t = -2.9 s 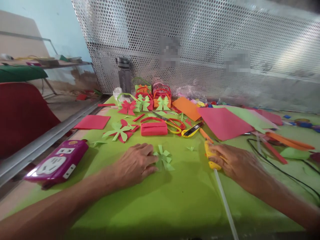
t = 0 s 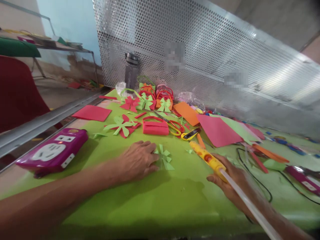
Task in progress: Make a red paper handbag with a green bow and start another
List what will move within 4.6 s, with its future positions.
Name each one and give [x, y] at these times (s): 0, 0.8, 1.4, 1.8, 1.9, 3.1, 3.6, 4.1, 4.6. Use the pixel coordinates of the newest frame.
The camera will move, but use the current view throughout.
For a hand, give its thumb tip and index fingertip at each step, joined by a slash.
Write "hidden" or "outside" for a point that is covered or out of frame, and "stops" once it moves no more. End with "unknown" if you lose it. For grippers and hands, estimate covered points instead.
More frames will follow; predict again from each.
yellow hot glue gun: [210, 160] [214, 163] [216, 167] stops
yellow-handled scissors: [170, 126] [170, 126] [170, 126] [170, 126] [170, 126] [170, 125] [181, 113] [195, 143] [197, 150]
right hand: [208, 171]/[206, 157] [215, 161]/[212, 153] [164, 145]/[161, 148] [164, 148]/[159, 144] [164, 148]/[159, 144] [174, 129]/[172, 124] [177, 115]/[179, 111] [189, 152]/[184, 141] [198, 162]/[193, 152]

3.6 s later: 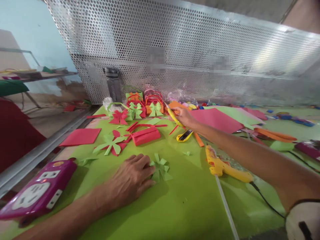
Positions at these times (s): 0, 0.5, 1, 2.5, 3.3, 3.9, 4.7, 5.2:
yellow-handled scissors: [173, 115] [190, 145] [193, 151] [187, 154] [188, 152] [184, 153] [183, 141] [163, 128]
right hand: [168, 119]/[170, 113] [185, 158]/[179, 146] [198, 165]/[191, 154] [187, 167]/[189, 159] [191, 166]/[185, 155] [185, 167]/[180, 156] [180, 149]/[179, 141] [167, 128]/[163, 123]

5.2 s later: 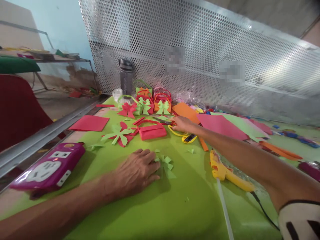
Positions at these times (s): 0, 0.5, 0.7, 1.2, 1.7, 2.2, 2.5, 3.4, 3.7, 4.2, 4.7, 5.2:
green paper bow: [165, 164] [165, 163] [166, 165] [167, 166] [167, 168] [167, 169] [167, 169] [164, 166] [159, 163] [156, 160] [166, 165] [165, 167]
left hand: [159, 177]/[157, 170] [159, 177]/[157, 170] [160, 177]/[156, 170] [160, 176]/[158, 169] [159, 176]/[161, 168] [160, 176]/[160, 170] [164, 182]/[159, 171] [162, 181]/[158, 170] [160, 180]/[158, 171] [160, 180]/[157, 173] stops
right hand: [174, 127]/[170, 122] [168, 155]/[165, 158] [169, 159]/[165, 159] [168, 159]/[165, 159] [167, 161]/[165, 162] [169, 161]/[168, 166] [170, 162]/[169, 167] [171, 173]/[166, 170] [168, 178]/[163, 170] [163, 178]/[161, 173] [175, 155]/[165, 153] [169, 160]/[164, 147]

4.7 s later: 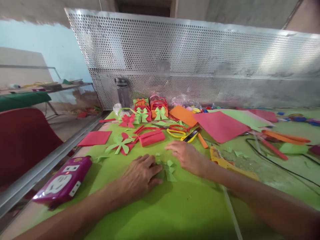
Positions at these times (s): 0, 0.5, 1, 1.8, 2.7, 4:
green paper bow: [167, 168] [167, 170] [160, 164] [158, 160] [160, 157] [165, 165]
left hand: [161, 180]/[160, 173] [161, 181]/[161, 171] [163, 160]/[161, 153] [161, 160]/[161, 165] [162, 155]/[162, 152] [141, 141]/[141, 143]
right hand: [174, 156]/[165, 156] [170, 162]/[163, 150] [168, 155]/[160, 144] [165, 163]/[158, 151] [163, 158]/[162, 150] [156, 128]/[157, 128]

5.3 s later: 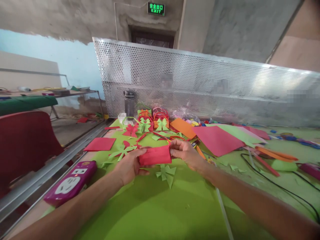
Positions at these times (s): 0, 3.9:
left hand: [147, 150]/[150, 148] [147, 143]/[152, 146]

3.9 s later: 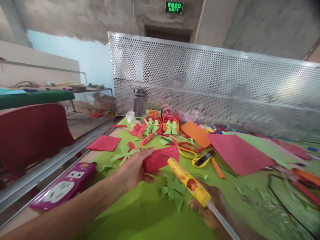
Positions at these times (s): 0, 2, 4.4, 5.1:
yellow hot glue gun: hidden [189, 190] [242, 188] [240, 186]
red paper handbag: [160, 159] [161, 159] [166, 163] [159, 156]
left hand: [154, 149]/[160, 153] [154, 151]/[160, 154] [158, 156]/[163, 159] [152, 149]/[157, 151]

